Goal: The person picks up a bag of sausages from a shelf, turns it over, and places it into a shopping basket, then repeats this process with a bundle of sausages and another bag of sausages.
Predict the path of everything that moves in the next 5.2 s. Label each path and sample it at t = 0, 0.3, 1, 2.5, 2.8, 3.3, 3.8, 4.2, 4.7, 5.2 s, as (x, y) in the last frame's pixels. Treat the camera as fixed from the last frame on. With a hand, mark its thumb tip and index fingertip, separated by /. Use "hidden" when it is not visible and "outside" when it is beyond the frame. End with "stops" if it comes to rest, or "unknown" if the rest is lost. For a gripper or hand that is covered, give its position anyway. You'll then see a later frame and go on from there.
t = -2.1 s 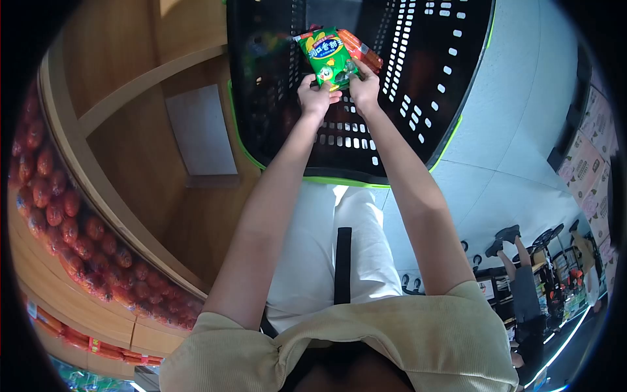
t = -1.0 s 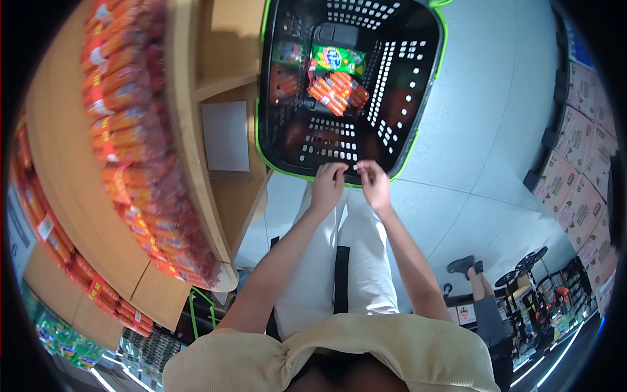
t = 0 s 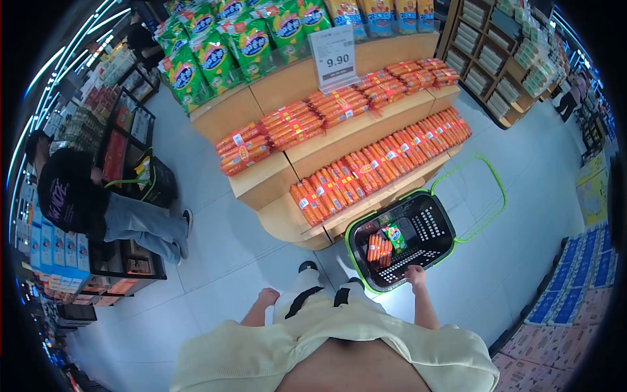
left hand: (279, 294)/(278, 296) (250, 289)/(249, 291) (228, 186)/(230, 186) (239, 179)/(240, 180) (238, 179)/(239, 179) (245, 193)/(243, 190) (295, 223)/(293, 222) (313, 212)/(307, 220) (316, 218)/(314, 214) (320, 214)/(318, 217)
right hand: (411, 267)/(408, 266) (360, 267)/(361, 269) (378, 234)/(379, 232) (327, 206)/(331, 198) stops

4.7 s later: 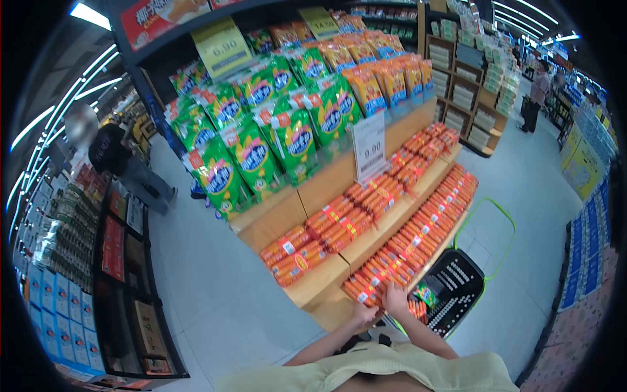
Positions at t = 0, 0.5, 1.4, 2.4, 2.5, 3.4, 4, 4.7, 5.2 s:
orange and blue sausage bag with lion picture: (366, 90) (366, 90) (366, 90) (380, 73) (392, 70) (426, 162) (408, 171) (426, 195) (417, 194)
left hand: (378, 306)/(373, 303) (382, 302)/(379, 305) (370, 138)/(368, 139) (383, 91)/(373, 85) (393, 88)/(385, 79) (422, 187)/(420, 184) (397, 199)/(402, 193) (420, 213)/(425, 207) (415, 212)/(415, 201)
right hand: (384, 291)/(390, 286) (385, 292)/(387, 288) (402, 121)/(399, 120) (398, 83)/(401, 72) (414, 83)/(419, 69) (463, 172)/(461, 141) (452, 228)/(436, 213) (467, 228)/(447, 222) (465, 212)/(457, 224)

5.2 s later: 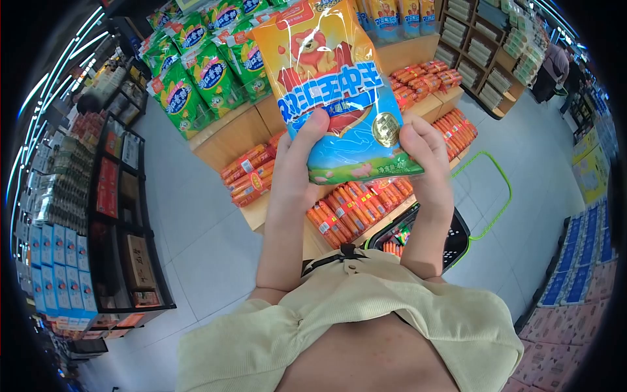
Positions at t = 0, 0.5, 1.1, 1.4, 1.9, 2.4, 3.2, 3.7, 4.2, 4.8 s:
orange and blue sausage bag with lion picture: (335, 93) (383, 83) (381, 112) (364, 118) (372, 123) (385, 132) (391, 144) (382, 148) (380, 150) (377, 150)
left hand: (317, 109)/(337, 103) (376, 142)/(350, 122) (326, 115)/(338, 103) (310, 109)/(342, 121) (310, 122)/(338, 146) (333, 137)/(361, 141) (339, 134)/(357, 140) (329, 132)/(360, 153) (325, 136)/(358, 158) (319, 138)/(335, 140)
right hand: (403, 121)/(393, 138) (389, 120)/(392, 84) unknown

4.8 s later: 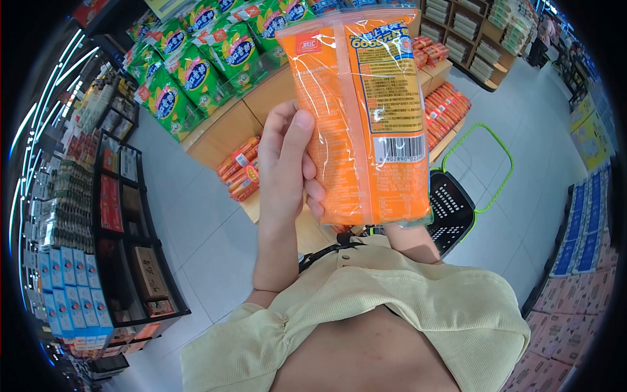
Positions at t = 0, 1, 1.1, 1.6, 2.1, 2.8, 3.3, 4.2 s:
orange and blue sausage bag with lion picture: (360, 118) (348, 114) (347, 113) (343, 118) (342, 123) (348, 128) (351, 136) (331, 162)
left hand: (296, 110)/(315, 113) (296, 109)/(310, 108) (298, 108)/(313, 107) (293, 115)/(308, 118) (289, 119)/(304, 121) (296, 124)/(310, 125) (300, 130)/(316, 130) (278, 156)/(294, 155)

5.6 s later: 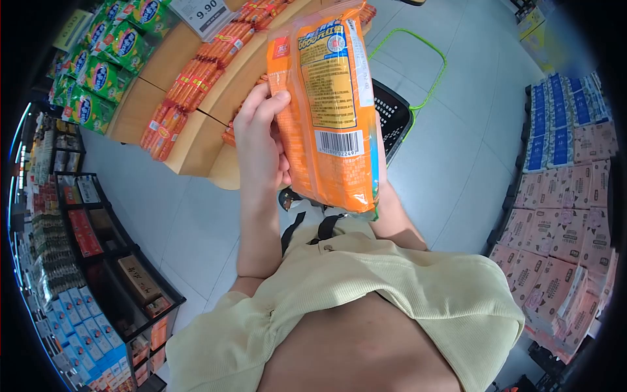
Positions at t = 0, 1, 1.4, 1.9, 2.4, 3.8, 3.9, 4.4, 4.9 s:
orange and blue sausage bag with lion picture: (325, 110) (282, 101) (316, 120) (340, 143) (332, 163) (353, 150) (351, 149) (349, 153) (349, 153)
left hand: (278, 91)/(294, 87) (250, 105)/(240, 91) unknown
right hand: (362, 94)/(298, 105) (285, 96)/(295, 84) (327, 108)/(331, 102) (373, 126)/(368, 123) (352, 156)/(339, 165) (356, 153)/(360, 153) (356, 158)/(358, 153) (349, 173)/(349, 173) (332, 195)/(334, 193)

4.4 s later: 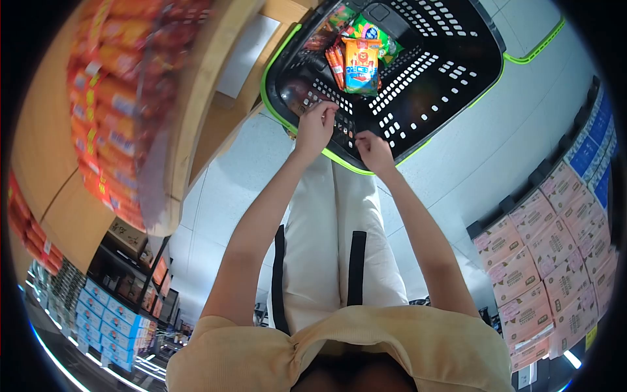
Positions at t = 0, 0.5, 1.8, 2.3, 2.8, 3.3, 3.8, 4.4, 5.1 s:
bundle of two thick red sausages: hidden hidden hidden hidden (165, 140) (179, 168) (209, 271) (228, 385) outside
left hand: (331, 109)/(335, 108) (283, 211)/(287, 208) (171, 177)/(173, 169) (164, 167)/(164, 164) (161, 149)/(169, 147) (174, 187)/(181, 181) (195, 289)/(195, 264) (218, 385)/(233, 380) outside
right hand: (357, 143)/(357, 138) (320, 197)/(324, 189) (200, 183)/(200, 182) (182, 180)/(182, 176) (165, 164)/(171, 159) (173, 180)/(187, 168) (213, 275)/(211, 261) (227, 391)/(234, 384) outside

